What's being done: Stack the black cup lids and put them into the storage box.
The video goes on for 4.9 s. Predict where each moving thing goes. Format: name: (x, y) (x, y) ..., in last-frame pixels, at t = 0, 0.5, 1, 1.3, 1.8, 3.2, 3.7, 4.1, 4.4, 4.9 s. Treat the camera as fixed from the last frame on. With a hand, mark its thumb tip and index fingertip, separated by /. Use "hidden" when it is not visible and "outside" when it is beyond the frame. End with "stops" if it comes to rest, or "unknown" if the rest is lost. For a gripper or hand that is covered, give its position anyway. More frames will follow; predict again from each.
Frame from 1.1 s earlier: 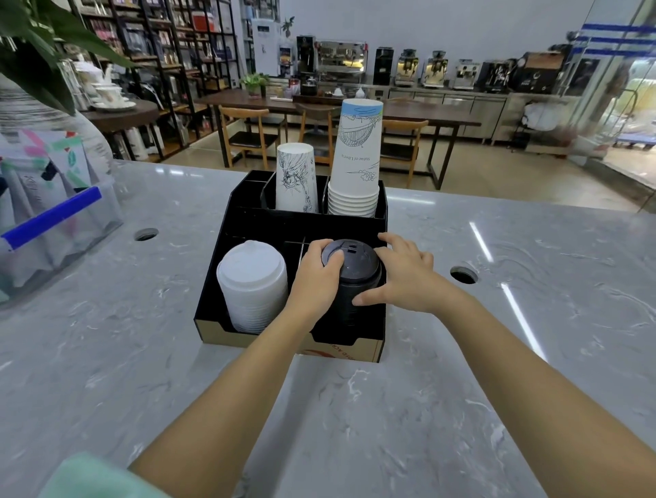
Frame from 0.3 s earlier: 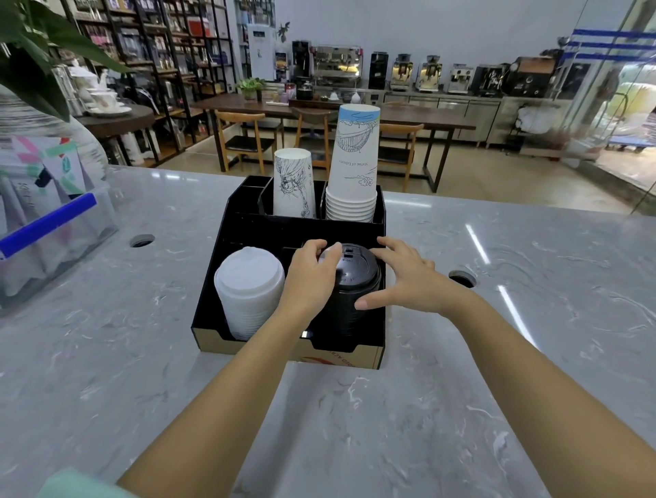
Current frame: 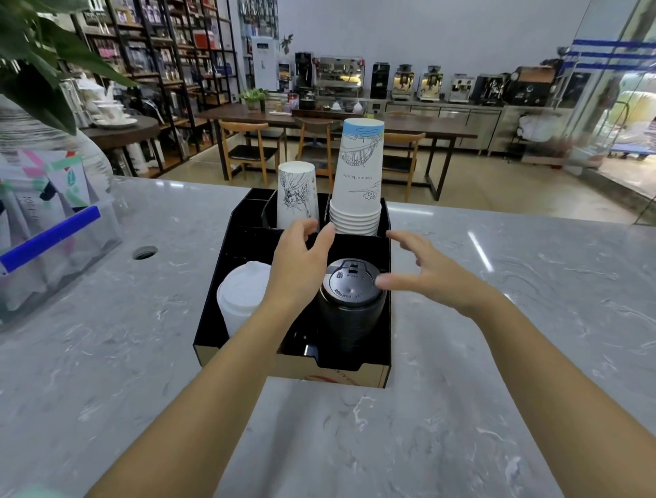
left hand: (331, 221)/(323, 218) (361, 162)/(351, 148) (372, 166)/(344, 147) (347, 170)/(345, 166) (294, 160)/(276, 157) (356, 267)/(339, 264) (353, 281)/(343, 271) (319, 245)/(313, 237) (250, 248)/(237, 238) (260, 278)/(250, 269)
right hand: (371, 278)/(380, 228) (359, 191)/(390, 163) (353, 193)/(373, 176) (365, 188)/(389, 172) (322, 201)/(322, 194) (359, 315)/(362, 256) (345, 324)/(364, 270) (338, 291)/(355, 244) (270, 323)/(280, 281) (254, 317)/(278, 275)

